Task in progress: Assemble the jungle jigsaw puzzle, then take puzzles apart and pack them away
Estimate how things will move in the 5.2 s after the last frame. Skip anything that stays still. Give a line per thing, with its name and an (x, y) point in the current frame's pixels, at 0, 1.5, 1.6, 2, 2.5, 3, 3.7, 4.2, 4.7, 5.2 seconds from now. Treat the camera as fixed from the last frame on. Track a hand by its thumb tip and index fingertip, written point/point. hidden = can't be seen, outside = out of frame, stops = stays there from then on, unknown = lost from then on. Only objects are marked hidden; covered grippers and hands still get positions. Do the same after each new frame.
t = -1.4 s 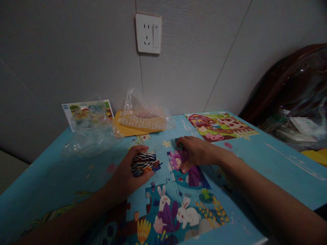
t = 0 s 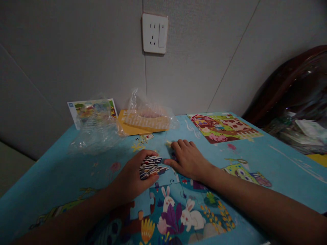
stack of jigsaw pieces: (151, 167) (151, 168) (150, 167) (151, 169) (150, 167) (151, 168) (151, 168) (152, 172) (155, 177) (147, 163)
purple and blue jigsaw pieces: (189, 180) hidden hidden (190, 171) (177, 163) (164, 155) (167, 155) (168, 157) (164, 151) (159, 152)
left hand: (155, 175)/(156, 158) (155, 174)/(157, 157) (154, 173)/(157, 157) (154, 175)/(158, 159) (153, 174)/(157, 158) (154, 174)/(158, 160) (155, 174)/(160, 159) (154, 175)/(162, 162) (153, 180)/(164, 170) (150, 166)/(153, 155)
right hand: (164, 159)/(173, 151) (173, 162)/(180, 162) (176, 161)/(182, 163) (180, 149)/(190, 161) unknown

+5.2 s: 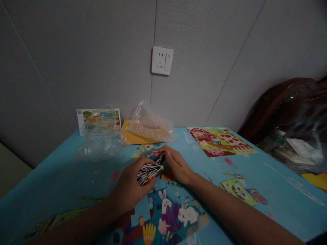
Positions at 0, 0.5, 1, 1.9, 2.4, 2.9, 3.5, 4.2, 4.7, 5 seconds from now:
purple and blue jigsaw pieces: (162, 162) (168, 177) (169, 173) (174, 175) (175, 174) (174, 172) (178, 180) (162, 166) hidden hidden
left hand: (151, 177)/(155, 165) (150, 175)/(152, 154) (149, 173)/(150, 154) (147, 171)/(147, 153) (148, 173)/(151, 156) (148, 175)/(152, 156) (149, 174)/(152, 156) (150, 177)/(153, 156) (159, 183)/(152, 154) (158, 182)/(151, 152)
right hand: (166, 153)/(156, 157) (160, 163)/(149, 159) (172, 186)/(170, 168) (175, 175)/(177, 176) (175, 179)/(178, 176) (175, 174)/(177, 174) (181, 186)/(181, 181) (163, 167)/(158, 166) (146, 191)/(144, 160) (150, 187)/(146, 161)

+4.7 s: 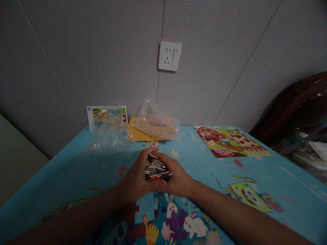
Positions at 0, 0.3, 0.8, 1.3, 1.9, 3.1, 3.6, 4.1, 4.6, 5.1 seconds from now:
stack of jigsaw pieces: (156, 169) (156, 168) (160, 163) (169, 160) (163, 176) (162, 157) (147, 160) (132, 163) (116, 166) (120, 159)
clear plastic bag: (107, 135) (107, 135) (107, 135) (93, 129) (119, 181) (140, 166) (129, 189) (125, 164) (123, 157) (124, 144)
left hand: (164, 180)/(157, 151) (163, 179)/(157, 150) (154, 164)/(152, 144) (82, 138)/(84, 136) (108, 158)/(125, 151) (149, 143)/(150, 151) (156, 144)/(161, 154) (139, 139)/(143, 144) (136, 123)/(140, 126) (120, 105)/(123, 105)
right hand: (151, 187)/(149, 157) (155, 183)/(152, 158) (156, 176)/(155, 158) (162, 175)/(162, 156) (169, 199)/(161, 185) (154, 161)/(152, 155) unknown

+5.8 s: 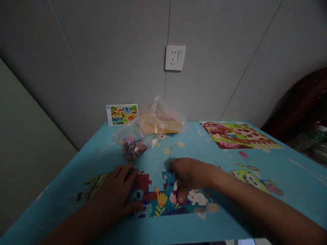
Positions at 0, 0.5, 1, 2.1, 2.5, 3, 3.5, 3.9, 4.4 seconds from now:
rabbit jigsaw puzzle section: (158, 197) (157, 193) (162, 170) (166, 161) (169, 158) (165, 161) (164, 165) (167, 166) (162, 165)
left hand: (143, 204)/(140, 175) (145, 188)/(138, 174) (136, 177)/(129, 176) (174, 170)/(173, 150) (175, 176)/(170, 147) (173, 162)/(171, 146) (164, 157)/(169, 149) (165, 160)/(171, 155) (160, 154)/(161, 147)
right hand: (180, 204)/(174, 177) (167, 169)/(171, 170) (171, 150)/(177, 158) (175, 154)/(180, 154) (170, 158)/(178, 153) (167, 147)/(166, 145) (167, 161)/(166, 147) (172, 155)/(178, 143) (174, 149)/(178, 151)

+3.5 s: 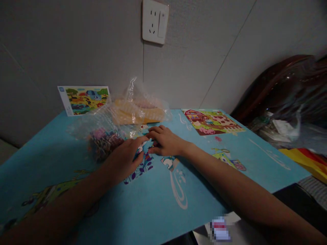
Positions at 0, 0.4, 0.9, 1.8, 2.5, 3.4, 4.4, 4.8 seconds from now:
rabbit jigsaw puzzle section: (145, 158) (149, 158) (141, 159) (136, 157) (135, 156) (136, 158) (132, 154) (148, 149)
left hand: (143, 151)/(148, 141) (144, 154)/(150, 148) (137, 148)/(138, 140) (135, 145)/(136, 129) (131, 139)/(132, 134) (136, 143)/(137, 137) (131, 136)/(130, 135) (146, 151)/(147, 140)
right hand: (147, 154)/(146, 138) (153, 146)/(160, 132) (155, 140)/(159, 142) (155, 134)/(156, 139) (141, 159)/(145, 149) (141, 176)/(146, 163) (138, 173)/(138, 161) (158, 155)/(161, 144)

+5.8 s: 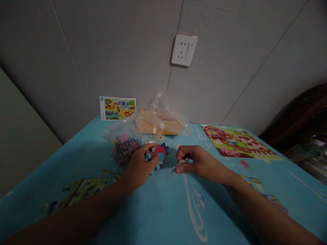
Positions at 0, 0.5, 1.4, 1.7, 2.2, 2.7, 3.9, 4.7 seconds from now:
stack of jigsaw pieces: (126, 148) (126, 148) (128, 150) (131, 188) (124, 223) (95, 238) (131, 194) (122, 114)
rabbit jigsaw puzzle section: (157, 154) (164, 157) (196, 128) (161, 113) (155, 155) (148, 152) (138, 173) (126, 110)
clear plastic bag: (128, 136) (128, 136) (131, 138) (140, 172) (134, 192) (97, 213) (134, 166) (123, 106)
left hand: (159, 156)/(160, 147) (162, 157)/(160, 143) (140, 115)/(139, 123) (139, 125)/(143, 134) (145, 124)/(141, 139) (131, 131)/(122, 141) (120, 106)/(109, 115) (151, 132)/(159, 118)
right hand: (171, 170)/(178, 165) (154, 168)/(161, 149) (190, 127)/(195, 123) (149, 123)/(157, 108) (140, 169)/(145, 150) (142, 146)/(139, 129) (172, 120)/(167, 123) unknown

